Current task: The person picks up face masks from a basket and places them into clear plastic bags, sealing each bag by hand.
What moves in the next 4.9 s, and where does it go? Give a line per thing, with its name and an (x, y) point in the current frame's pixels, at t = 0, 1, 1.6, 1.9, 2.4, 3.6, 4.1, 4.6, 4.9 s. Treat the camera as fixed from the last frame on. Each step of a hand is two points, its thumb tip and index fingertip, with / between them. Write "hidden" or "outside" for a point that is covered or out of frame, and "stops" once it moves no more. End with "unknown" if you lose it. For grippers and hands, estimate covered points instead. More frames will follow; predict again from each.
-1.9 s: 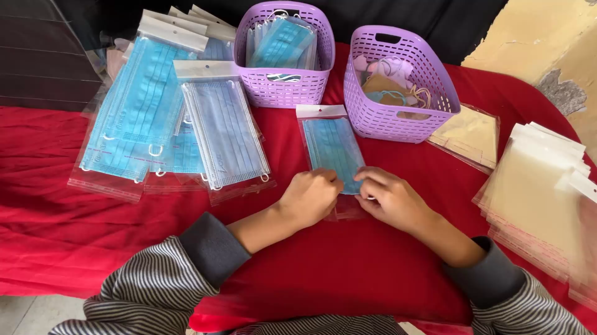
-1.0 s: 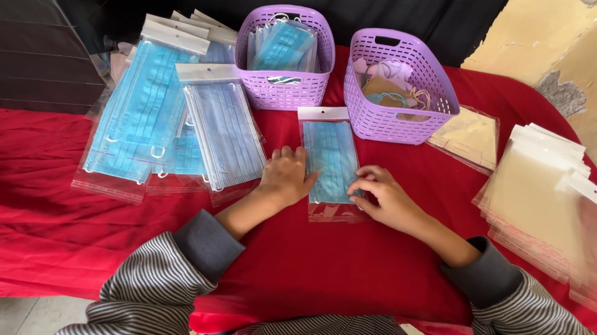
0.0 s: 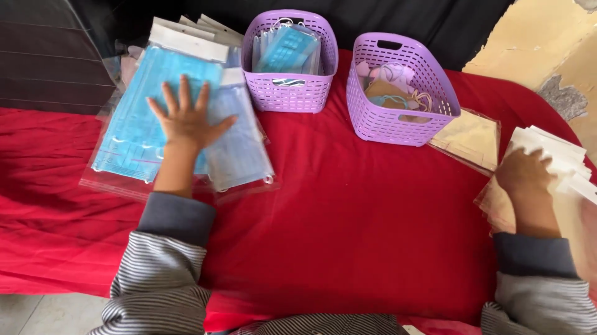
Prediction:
packaged turquoise face mask: (179, 91) (156, 110) stops
clear plastic bag with white header: hidden (445, 136) (343, 170) (339, 174) (327, 160) (324, 157) (319, 156) (319, 157) (320, 150)
turquoise face mask: (287, 50) (287, 50) (287, 50) (287, 50) (287, 50) (307, 49) (385, 54) (436, 136) (457, 142)
left hand: (237, 116)/(206, 80) (320, 136)/(324, 134) (333, 153)/(323, 126) (342, 174)/(345, 164) (323, 159)/(320, 145) (328, 167)/(309, 145) (322, 164)/(308, 143) (323, 166)/(302, 142) (322, 157)/(310, 134)
right hand: (510, 168)/(525, 148) (433, 147)/(428, 136) (366, 181)/(374, 147) (360, 179)/(369, 156) (333, 54)/(321, 53) (316, 33)/(321, 26) (415, 29)/(423, 20) (436, 124)/(441, 117) (477, 117)/(471, 103)

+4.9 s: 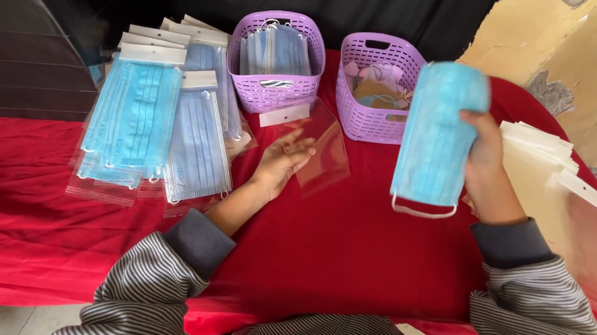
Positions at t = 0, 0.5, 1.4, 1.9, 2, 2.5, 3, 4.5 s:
clear plastic bag with white header: (310, 147) (304, 139) (300, 127) (307, 128) (306, 128) (317, 137) (322, 145) (310, 141)
turquoise face mask: (438, 135) (367, 205) (369, 195) (358, 196) (356, 198) (353, 196) (356, 191) (315, 142)
left hand: (312, 154)/(300, 132) (315, 156)/(304, 130) (303, 133)/(295, 120) (316, 143)/(304, 123) (318, 145)/(306, 123) (340, 170)/(335, 145) (342, 175)/(341, 166) (347, 171)/(347, 167)
right hand: (459, 110)/(454, 97) (361, 179)/(354, 170) (370, 172)/(369, 163) (356, 172)/(352, 162) (354, 173)/(350, 163) (349, 165)/(352, 162) (350, 170)/(358, 158) (348, 173)/(347, 173)

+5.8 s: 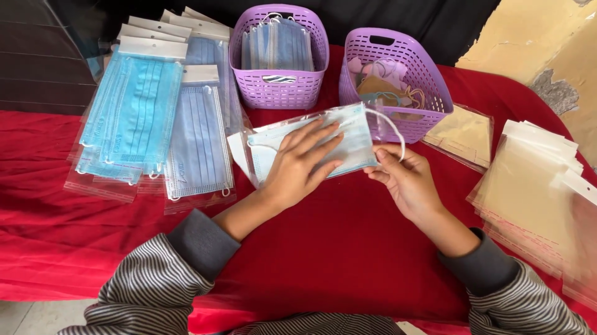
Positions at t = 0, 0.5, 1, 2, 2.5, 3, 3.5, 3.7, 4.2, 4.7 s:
clear plastic bag with white header: (304, 145) (305, 167) (304, 164) (310, 168) (307, 165) (304, 165) (329, 152) (340, 146) (368, 170) (275, 38)
turquoise face mask: (312, 144) (310, 168) (310, 165) (315, 169) (311, 166) (310, 166) (342, 148) (344, 146) (368, 171) (268, 42)
left hand: (340, 160)/(344, 135) (326, 170)/(329, 168) (327, 164)/(328, 165) (332, 171)/(333, 173) (350, 205)/(353, 182) (333, 194)/(349, 182) (338, 156)/(345, 144) (328, 144)/(332, 129) (332, 158)/(337, 141) (188, 75)/(188, 68)
right hand: (382, 154)/(373, 149) (369, 171)/(367, 166) (361, 175)/(358, 171) (357, 180)/(353, 173) (353, 187)/(350, 162) (372, 156)/(368, 156) (367, 174)/(370, 133) (349, 181)/(350, 137) (395, 162)/(389, 149) (473, 114)/(480, 97)

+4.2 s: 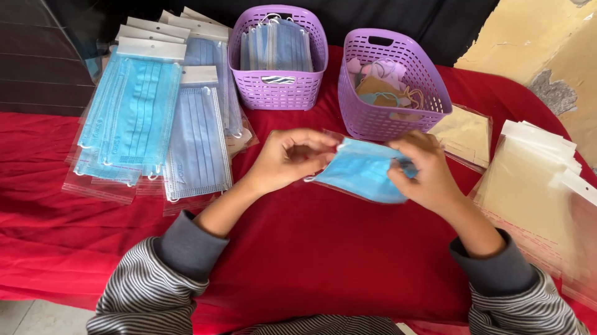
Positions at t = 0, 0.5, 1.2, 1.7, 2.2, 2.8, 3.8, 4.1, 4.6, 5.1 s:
clear plastic bag with white header: (368, 170) (275, 39) (169, 64) (170, 63) (179, 74) stops
turquoise face mask: (368, 171) (267, 43) (166, 68) (167, 68) (178, 77) stops
clear plastic bag with white header: hidden hidden hidden (477, 146) (339, 143) (298, 137) (296, 151) (294, 150) (295, 146) (284, 137)
pale blue face mask: hidden hidden hidden hidden (285, 42) (285, 42) (331, 13) (367, 74) (407, 132) (363, 208)
left hand: (332, 159)/(337, 142) (188, 76)/(187, 69) (170, 81)/(117, 103) (186, 77)/(115, 94) (283, 112)/(293, 108) (304, 143)/(302, 136) (294, 141)/(302, 141) (290, 139)/(294, 135) (298, 144)/(292, 123) (291, 128)/(284, 115)
right hand: (395, 163)/(389, 150) (473, 114)/(480, 97) (499, 160)/(511, 159) (487, 102)/(481, 107) (334, 114)/(338, 104) (297, 26)/(302, 22) (353, 23)/(363, 10) (388, 42)/(389, 50) (422, 105)/(418, 89) (367, 181)/(357, 150)

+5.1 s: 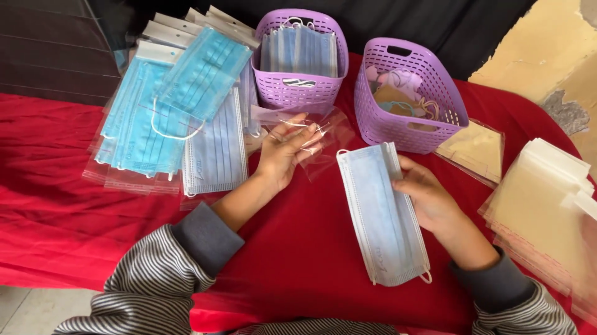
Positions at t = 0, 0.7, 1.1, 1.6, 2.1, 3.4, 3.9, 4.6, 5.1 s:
clear plastic bag with white header: (306, 138) (308, 137) (308, 132) (320, 137) (328, 144) (326, 148) (318, 137) (323, 134) (328, 137)
pale blue face mask: (382, 214) (368, 209) (373, 208) (361, 217) (362, 221) (348, 173) (336, 151) (335, 144) (333, 142)
left hand: (315, 129)/(306, 116) (318, 126)/(310, 111) (320, 125)/(309, 106) (342, 147)/(344, 120) (346, 155)/(354, 128) (336, 152)/(336, 143) (326, 138)/(325, 129) (343, 148)/(343, 136) (355, 163)/(356, 159)
right hand: (387, 186)/(377, 156) (374, 179)/(372, 164) (377, 179)/(377, 167) (360, 185)/(359, 174) (368, 177)/(359, 175) (377, 184)/(391, 158) (366, 185)/(370, 182) (358, 197)/(356, 176) (363, 185)/(362, 184)

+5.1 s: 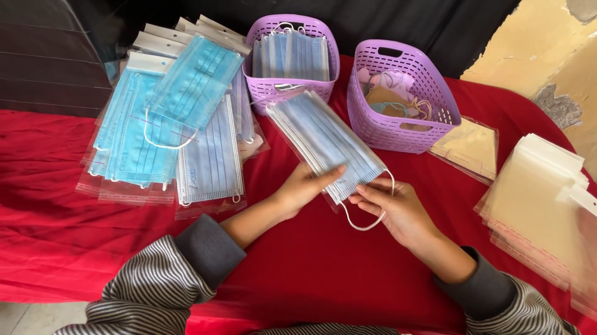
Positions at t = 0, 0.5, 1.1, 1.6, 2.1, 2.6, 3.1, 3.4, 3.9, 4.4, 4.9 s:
clear plastic bag with white header: (321, 141) (312, 143) (331, 155) (331, 163) (336, 162) (330, 163) (333, 162) (330, 160) (328, 163) (318, 108) (183, 78)
pale blue face mask: (326, 146) (314, 143) (333, 157) (333, 168) (339, 165) (331, 166) (334, 165) (331, 164) (328, 168) (317, 120) (183, 86)
left hand: (348, 167)/(349, 162) (328, 152)/(331, 151) (344, 179)/(345, 179) (328, 148)/(292, 121) (346, 204)/(349, 197) (330, 186)/(329, 192) (326, 203)/(331, 194) (321, 188)/(325, 189) (318, 175)/(302, 173) (308, 141)/(299, 102) (172, 95)/(183, 85)
right hand: (358, 188)/(356, 186) (384, 180)/(391, 147) (364, 183)/(368, 183) (372, 175)/(377, 178) (371, 184)/(364, 177) (349, 201)/(343, 197) (358, 196)/(352, 193) (351, 197)/(345, 195) (347, 211)/(345, 204) (352, 198)/(350, 182) (491, 162)/(496, 160)

